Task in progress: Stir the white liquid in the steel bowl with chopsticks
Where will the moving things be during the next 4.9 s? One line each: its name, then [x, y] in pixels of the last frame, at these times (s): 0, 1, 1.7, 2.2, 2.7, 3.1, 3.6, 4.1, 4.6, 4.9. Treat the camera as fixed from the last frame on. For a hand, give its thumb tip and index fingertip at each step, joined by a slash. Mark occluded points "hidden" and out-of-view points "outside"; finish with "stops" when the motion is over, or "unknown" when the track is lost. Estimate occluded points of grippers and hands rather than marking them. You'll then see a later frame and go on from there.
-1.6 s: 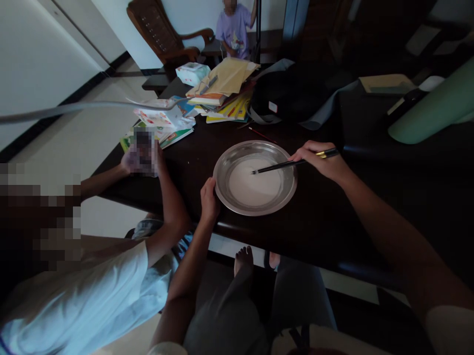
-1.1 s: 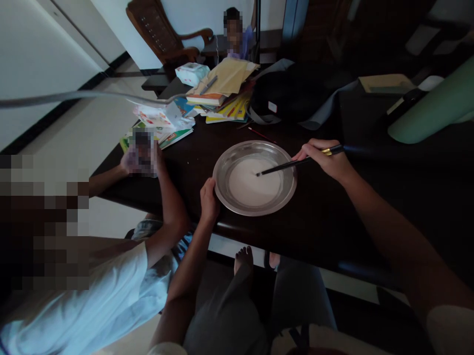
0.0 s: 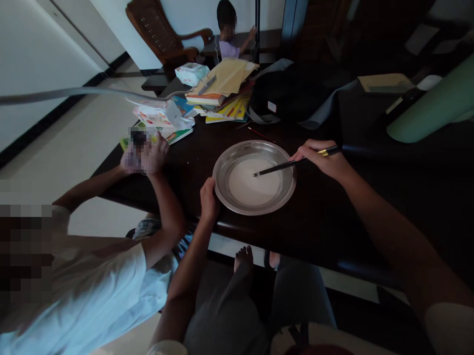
pair of black chopsticks with gold bands: [296, 162] [289, 170] [301, 163] [296, 168] [286, 169] [288, 168] [292, 162] [299, 161] [296, 167] [298, 161]
right hand: [293, 150]/[295, 163] [289, 158]/[291, 170] [296, 148]/[298, 164] [293, 153]/[295, 169] [285, 160]/[287, 169] [286, 159]/[289, 169] [289, 155]/[289, 164] [293, 149]/[294, 164] [291, 152]/[293, 168] [294, 148]/[295, 163]

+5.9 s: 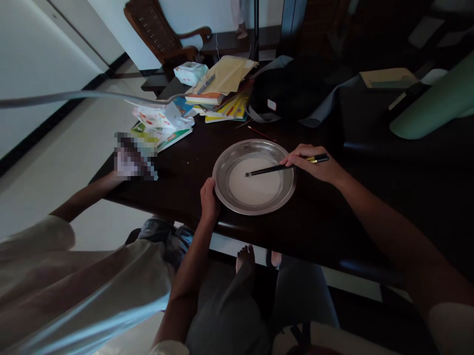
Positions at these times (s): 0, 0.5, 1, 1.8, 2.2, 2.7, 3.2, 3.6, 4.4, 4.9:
pair of black chopsticks with gold bands: [287, 166] [293, 161] [300, 161] [297, 160] [301, 163] [291, 166] [291, 163] [288, 166] [288, 167] [296, 159]
right hand: [287, 157]/[288, 166] [289, 153]/[290, 164] [293, 148]/[295, 163] [292, 150]/[293, 163] [295, 148]/[296, 164] [290, 153]/[291, 166] [289, 155]/[290, 165] [287, 158]/[289, 167] [289, 155]/[290, 167] [292, 150]/[293, 163]

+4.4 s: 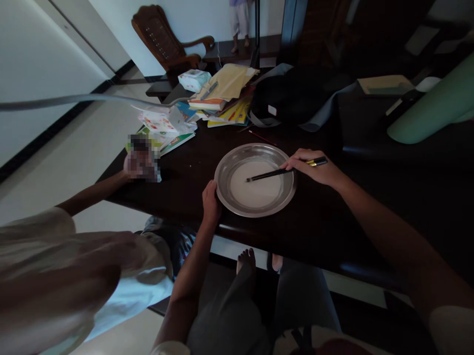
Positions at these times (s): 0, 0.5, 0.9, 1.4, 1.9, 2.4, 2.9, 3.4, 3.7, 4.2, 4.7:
pair of black chopsticks with gold bands: [287, 170] [295, 163] [295, 164] [302, 165] [291, 172] [288, 169] [295, 164] [301, 164] [293, 164] [301, 162] [300, 167]
right hand: [288, 159]/[289, 170] [291, 154]/[292, 166] [292, 154]/[293, 167] [295, 150]/[298, 168] [290, 158]/[293, 172] [289, 160]/[290, 170] [292, 154]/[293, 166] [295, 150]/[296, 165] [291, 155]/[292, 166] stops

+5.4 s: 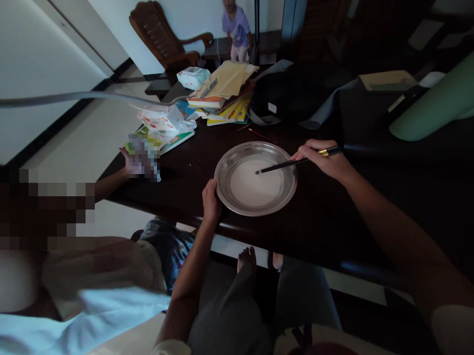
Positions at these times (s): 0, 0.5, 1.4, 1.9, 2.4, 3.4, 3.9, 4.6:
pair of black chopsticks with gold bands: [298, 161] [298, 169] [289, 169] [294, 163] [300, 162] [290, 173] [287, 169] [297, 169]
right hand: [292, 152]/[293, 164] [293, 153]/[295, 168] [289, 159]/[290, 169] [291, 154]/[291, 165] [294, 150]/[295, 164] [289, 157]/[292, 171] [286, 161]/[287, 171] [292, 154]/[295, 169]

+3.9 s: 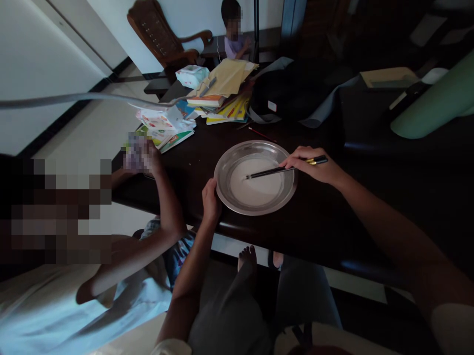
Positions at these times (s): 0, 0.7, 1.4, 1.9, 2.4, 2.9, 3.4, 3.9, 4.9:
pair of black chopsticks with gold bands: [287, 168] [297, 168] [298, 160] [305, 159] [304, 163] [318, 185] [321, 192] [310, 192] [309, 186]
right hand: [286, 160]/[287, 170] [292, 152]/[295, 168] [292, 151]/[292, 162] [297, 146]/[297, 160] [302, 151]/[301, 165] [325, 166]/[318, 184] [326, 175]/[318, 192] [318, 184]/[322, 196] [319, 176]/[316, 176]

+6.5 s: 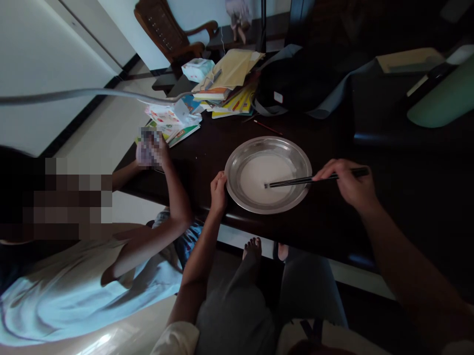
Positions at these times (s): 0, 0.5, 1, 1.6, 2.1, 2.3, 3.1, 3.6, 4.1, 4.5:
pair of black chopsticks with gold bands: [316, 178] [307, 180] [312, 178] [325, 177] [306, 183] [324, 173] [323, 174] [313, 182] [308, 177] [309, 176]
right hand: [335, 162]/[323, 179] [328, 166]/[318, 181] [329, 163]/[320, 180] [339, 159]/[326, 177] [325, 168]/[317, 182] [336, 161]/[324, 176] [334, 162]/[322, 177] [328, 167]/[318, 181] [321, 170]/[314, 181] [323, 171]/[315, 182]

